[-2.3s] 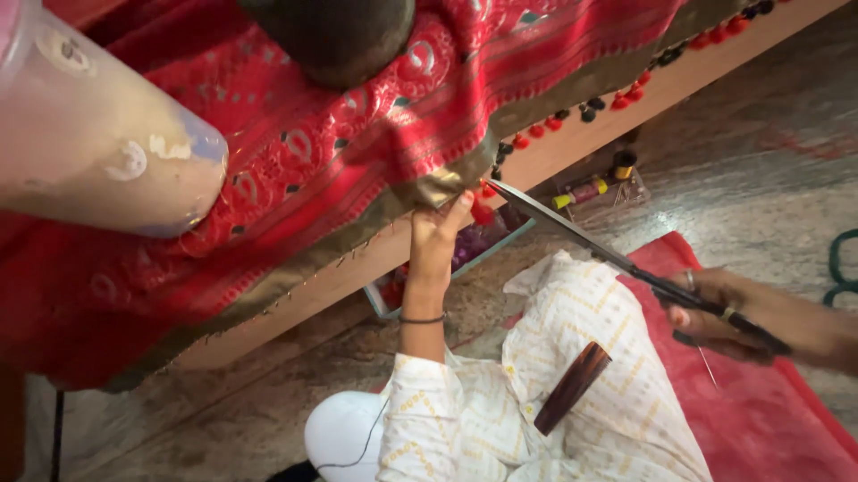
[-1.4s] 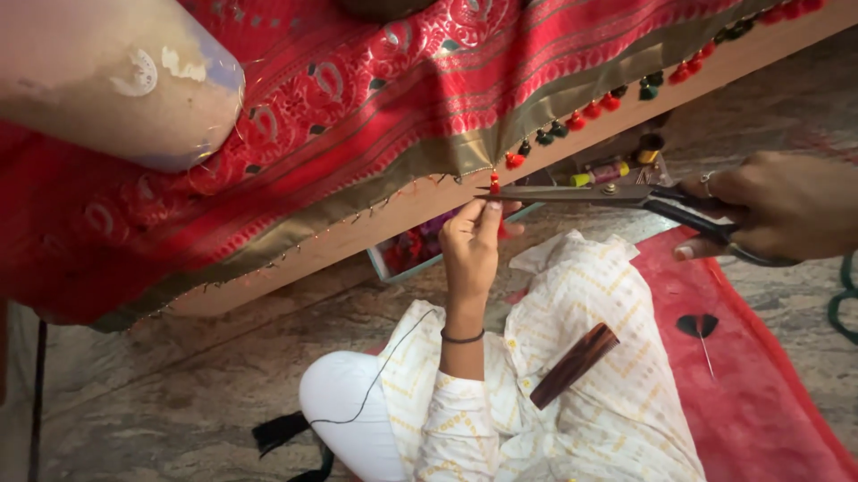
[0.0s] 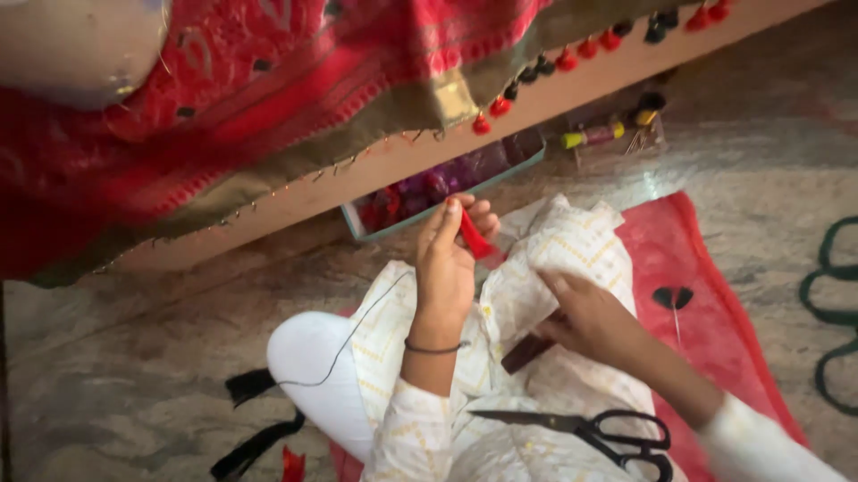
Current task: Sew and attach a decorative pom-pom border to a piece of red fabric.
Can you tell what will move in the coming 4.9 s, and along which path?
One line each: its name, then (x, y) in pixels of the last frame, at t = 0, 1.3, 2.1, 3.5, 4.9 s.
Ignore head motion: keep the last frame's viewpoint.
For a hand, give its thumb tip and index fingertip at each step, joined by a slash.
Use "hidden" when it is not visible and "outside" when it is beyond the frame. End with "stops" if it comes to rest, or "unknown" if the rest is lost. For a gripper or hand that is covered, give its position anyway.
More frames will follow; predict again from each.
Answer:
red thread bundle with needle: (473, 236) (530, 254) (533, 261) (518, 164) hidden
left hand: (447, 206)/(464, 202) (445, 145)/(449, 130) (453, 150)/(445, 136) (454, 155)/(452, 158) (446, 155)/(444, 155)
right hand: (551, 337)/(541, 299) (558, 261)/(547, 262) (563, 262)/(555, 257) (494, 146)/(478, 134) (487, 149)/(471, 133)

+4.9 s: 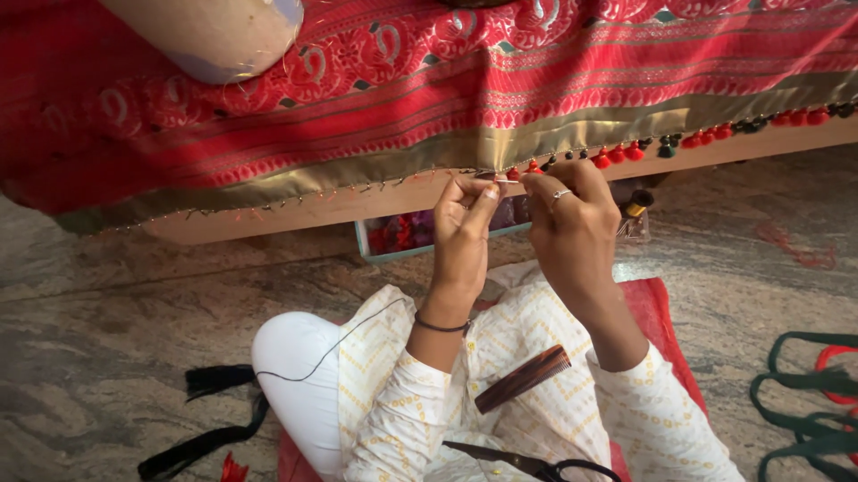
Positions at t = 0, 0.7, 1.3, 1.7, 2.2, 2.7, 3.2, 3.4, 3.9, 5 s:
red thread bundle with needle: hidden hidden hidden hidden hidden hidden (543, 217) (539, 243) (547, 243) (547, 113)
left hand: (492, 189)/(490, 189) (492, 188)/(489, 188) (492, 189)/(489, 189) (490, 189)/(488, 188) (493, 190)/(489, 188) (510, 193)/(503, 189) (528, 202)/(537, 185) (525, 194)/(539, 189) (521, 200)/(544, 195) (517, 197)/(536, 201)
right hand: (536, 191)/(527, 174) (536, 201)/(524, 170) (538, 207)/(525, 173) (535, 204)/(524, 173) (536, 204)/(525, 170) (524, 187)/(524, 167) (541, 186)/(545, 175) (543, 180)/(540, 173) (550, 160)/(551, 153) outside

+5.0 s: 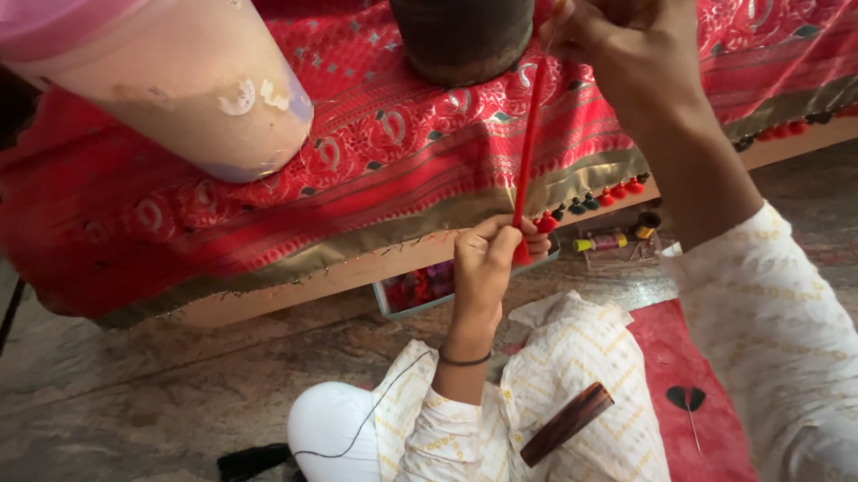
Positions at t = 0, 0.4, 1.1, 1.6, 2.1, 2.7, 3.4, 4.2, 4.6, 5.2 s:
brown comb: (566, 423) (566, 423) (566, 423) (566, 423) (566, 423) (566, 423) (566, 423) (572, 417) (624, 236) (617, 228)
red thread bundle with needle: (528, 150) (536, 151) (519, 267) (521, 256) (522, 270) (546, 264) (526, 275) (524, 262) (524, 255) (523, 247)
left hand: (514, 228)/(532, 228) (515, 231)/(529, 224) (509, 238)/(495, 246) (494, 249)/(473, 234) (514, 226)/(535, 225) (519, 232)/(529, 226) (513, 247)/(514, 231) (514, 225)/(530, 224) (515, 222)/(532, 223) (513, 216)/(530, 217)
right hand: (572, 3)/(567, 11) (607, 12)/(599, 22) (539, 312)/(532, 311) (529, 235)/(515, 238) (538, 246)/(521, 249) (575, 303)/(556, 310) (528, 230)/(516, 232) (565, 413)/(560, 409) (613, 272)/(579, 252) (601, 263)/(576, 243)

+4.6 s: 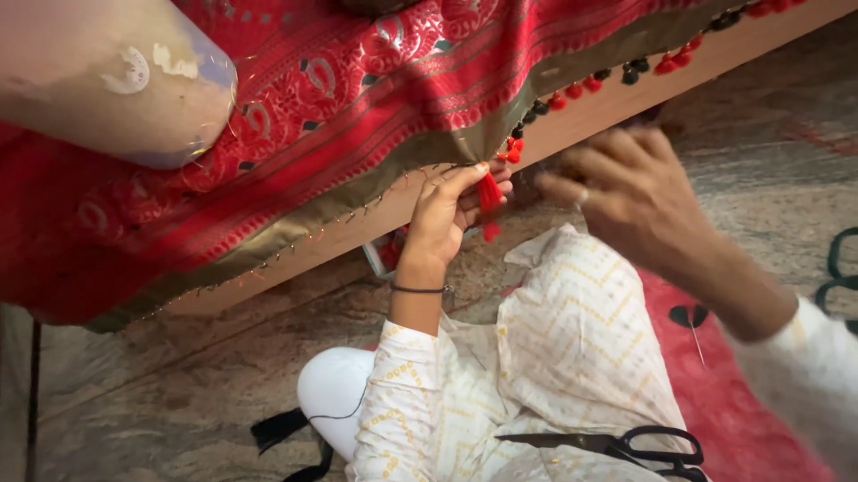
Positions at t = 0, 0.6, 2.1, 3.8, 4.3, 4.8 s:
brown comb: (570, 163) (563, 156) (589, 388) stops
red thread bundle with needle: (491, 201) (488, 192) (497, 217) (490, 178) (496, 211) (497, 202)
left hand: (476, 167)/(496, 165) (473, 161)/(492, 159) (482, 188)/(487, 176) (491, 186)/(496, 188) (485, 185)/(491, 187) (492, 178)/(497, 180)
right hand: (581, 204)/(542, 188) (569, 196)/(538, 179) (486, 175)/(478, 182) unknown

